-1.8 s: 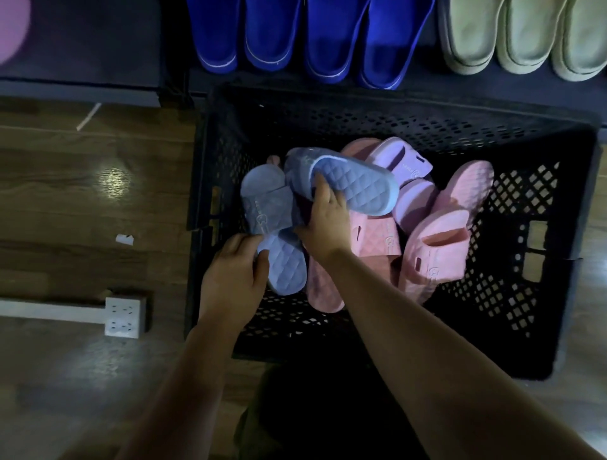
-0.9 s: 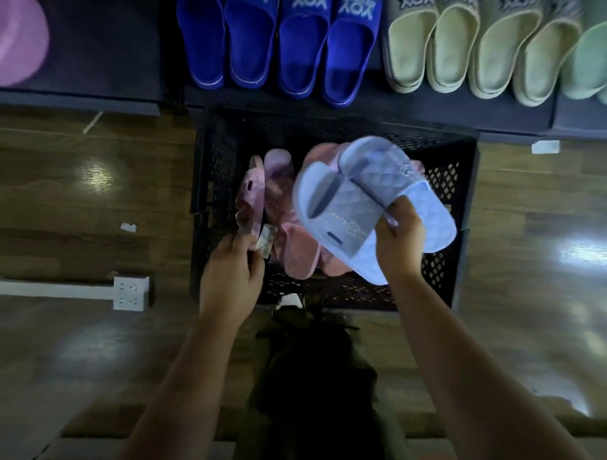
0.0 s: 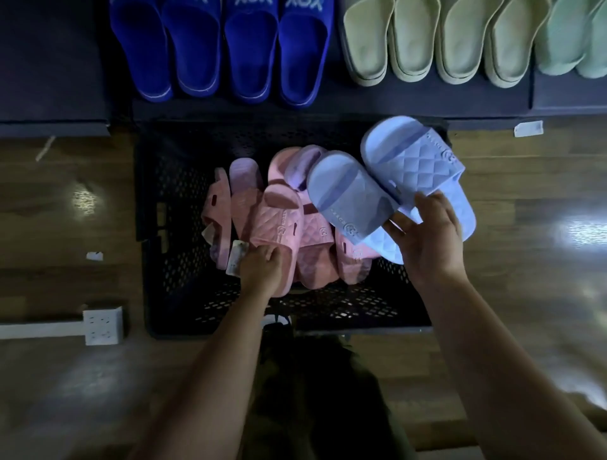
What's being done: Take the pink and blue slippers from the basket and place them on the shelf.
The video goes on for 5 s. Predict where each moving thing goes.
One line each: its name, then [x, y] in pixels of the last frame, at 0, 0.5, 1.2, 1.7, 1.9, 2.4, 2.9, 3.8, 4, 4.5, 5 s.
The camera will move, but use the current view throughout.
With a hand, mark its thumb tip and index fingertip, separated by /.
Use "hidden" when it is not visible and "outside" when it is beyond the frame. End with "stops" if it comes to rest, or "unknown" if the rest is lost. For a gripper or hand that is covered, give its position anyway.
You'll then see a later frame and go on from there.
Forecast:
pair of light blue quilted slippers: [391, 190] [391, 171] [420, 160] [410, 162] [407, 163] [416, 163] outside [487, 181] [477, 178] [457, 174] [469, 177]
pink quilted slipper: [276, 237] [246, 224] [307, 226] [306, 230] [305, 230] [306, 225] [195, 227] [208, 230] [211, 224] [246, 168] [246, 168]
pink quilted slipper: [355, 254] [355, 254] [355, 254] [355, 254] [355, 254] [357, 250] [279, 271] [278, 212] [291, 214] [288, 226] [283, 196]
left hand: [278, 246]/[276, 251] [231, 214]/[228, 208] [312, 243]/[313, 243] [316, 236]/[345, 241] [321, 234]/[346, 243] [318, 231]/[328, 230] [203, 252]/[229, 251] [232, 233]/[241, 227] [284, 224]/[272, 233] [287, 234]/[323, 232] [288, 207]/[317, 218]
right hand: [409, 198]/[414, 198] [408, 172]/[414, 180] [450, 167]/[456, 171] [430, 167]/[440, 177] [428, 168]/[438, 179] [446, 166]/[448, 169] outside [524, 179]/[520, 172] [510, 177]/[499, 175] [481, 173]/[484, 173] [506, 179]/[507, 171]

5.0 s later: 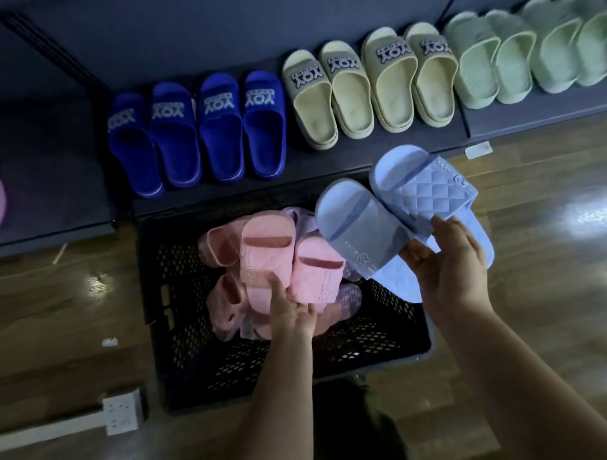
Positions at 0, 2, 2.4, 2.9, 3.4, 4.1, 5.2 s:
pair of light blue quilted slippers: [404, 223] outside outside outside outside outside outside
pink quilted slipper: [267, 260] outside outside outside outside outside outside
pink quilted slipper: [316, 277] outside outside outside outside outside outside
left hand: [271, 269]/[299, 272] outside outside outside outside outside outside
right hand: [427, 222]/[428, 215] outside outside outside outside outside outside

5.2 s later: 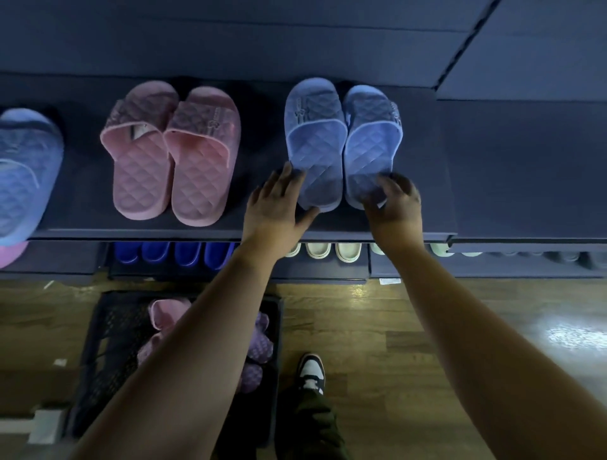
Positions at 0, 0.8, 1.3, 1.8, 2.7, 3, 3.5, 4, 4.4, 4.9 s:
pink quilted slipper: [171, 312] [171, 312] [171, 312] [171, 312] [171, 312] [171, 312] [172, 310] [145, 344] [144, 349] [143, 349]
pink quilted slipper with tag: [150, 349] [150, 349] [150, 349] [161, 360] [147, 367] [158, 352] [168, 347] [171, 367] stops
purple quilted slipper: [259, 346] [259, 346] [259, 346] [259, 346] [259, 346] [259, 346] [259, 346] [250, 331] [249, 345] [245, 361]
left hand: [318, 208]/[300, 171] [136, 412]/[138, 401] [150, 381]/[149, 376] [157, 358]/[158, 360] [158, 352]/[156, 355] [154, 340]/[158, 342] [157, 330]/[159, 326] [155, 358]/[149, 366] stops
right hand: [367, 196]/[371, 182] [207, 392]/[211, 379] [207, 381]/[210, 371] [222, 371]/[223, 365] [235, 372]/[237, 368] [238, 362]/[239, 359] [238, 352]/[241, 348] [240, 353]/[251, 335] [241, 350]/[255, 340] [243, 354]/[252, 356]

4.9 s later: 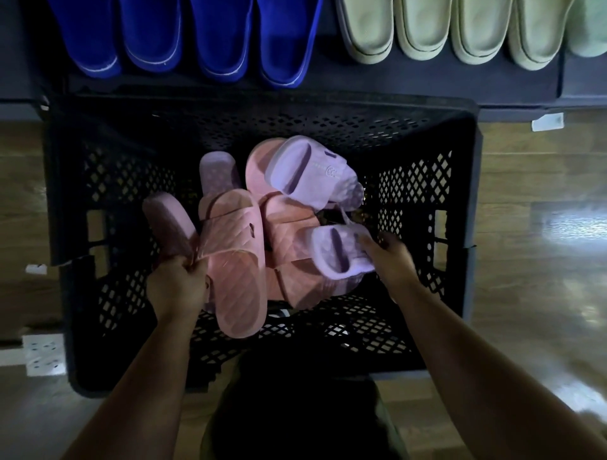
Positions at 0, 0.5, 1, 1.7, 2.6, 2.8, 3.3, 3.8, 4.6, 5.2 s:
pink quilted slipper: [176, 235] [163, 241] [164, 239] hidden hidden hidden hidden hidden hidden hidden
purple quilted slipper: [343, 250] [308, 258] [308, 241] hidden hidden hidden hidden hidden hidden hidden
purple quilted slipper: [313, 174] [313, 174] [312, 170] outside hidden hidden hidden hidden hidden hidden
left hand: [203, 257]/[193, 266] [191, 268]/[186, 275] [194, 260]/[188, 275] unknown
right hand: [358, 235]/[364, 240] [318, 248]/[343, 223] [314, 194]/[304, 204] outside unknown

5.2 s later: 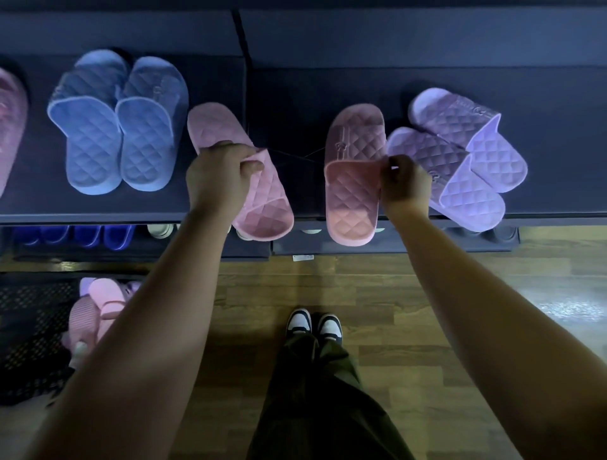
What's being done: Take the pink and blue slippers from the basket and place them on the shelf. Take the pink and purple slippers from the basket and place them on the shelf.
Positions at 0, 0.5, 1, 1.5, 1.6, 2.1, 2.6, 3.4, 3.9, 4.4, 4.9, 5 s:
pink quilted slipper: [241, 173] [251, 178] [277, 181] [288, 153] [292, 151] [334, 129] [397, 165] [343, 167] [336, 153] stops
pink quilted slipper with tag: [355, 175] [356, 173] [357, 119] [324, 201] [326, 203] [326, 203] [320, 177] [285, 160] [282, 144] [276, 153] stops
purple quilted slipper: [446, 180] [446, 180] [446, 180] [446, 180] [446, 180] [446, 180] [446, 180] [446, 180] [453, 172] [524, 183] [480, 159] [482, 159]
purple quilted slipper: [469, 138] [469, 138] [469, 138] [469, 138] [469, 138] [469, 138] [469, 138] [469, 138] [469, 138] [467, 137] [483, 149] [488, 149]
left hand: [257, 156]/[256, 145] [261, 155]/[267, 158] [290, 147]/[287, 162] [254, 126]/[260, 133] [265, 129]/[270, 135] [322, 128]/[326, 133] [315, 178]/[296, 173] [254, 151]/[254, 161] [336, 168]/[330, 148] [469, 191]/[429, 194] [406, 159]/[398, 166] [431, 170]/[404, 173]
right hand: [389, 163]/[388, 162] [389, 161]/[384, 162] [403, 112]/[393, 120] [345, 165]/[344, 169] [350, 168]/[345, 177] [341, 172]/[369, 141] [431, 163]/[433, 140] [379, 151]/[377, 155] [476, 164]/[471, 151] [507, 171]/[512, 158] [492, 193]/[495, 178] [490, 195]/[497, 174]

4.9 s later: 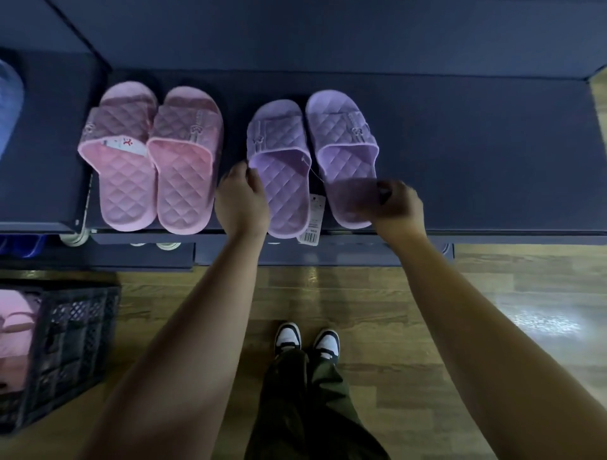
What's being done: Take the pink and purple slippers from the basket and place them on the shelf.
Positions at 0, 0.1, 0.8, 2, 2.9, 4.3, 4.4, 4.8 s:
purple quilted slipper: [280, 168] [280, 167] [282, 134] outside hidden hidden hidden hidden
purple quilted slipper: [342, 157] [343, 157] [341, 143] hidden hidden hidden hidden hidden
salmon pink quilted slipper: [15, 351] [15, 351] [15, 351] [15, 351] [15, 351] [19, 349] [16, 349] [4, 344]
left hand: [250, 167]/[250, 174] [279, 179]/[261, 182] [293, 165]/[246, 131] outside outside outside outside outside
right hand: [358, 206]/[366, 189] [354, 207]/[366, 185] [351, 188]/[362, 166] outside outside [11, 349]/[34, 343] [12, 348]/[32, 343] outside/[15, 334]

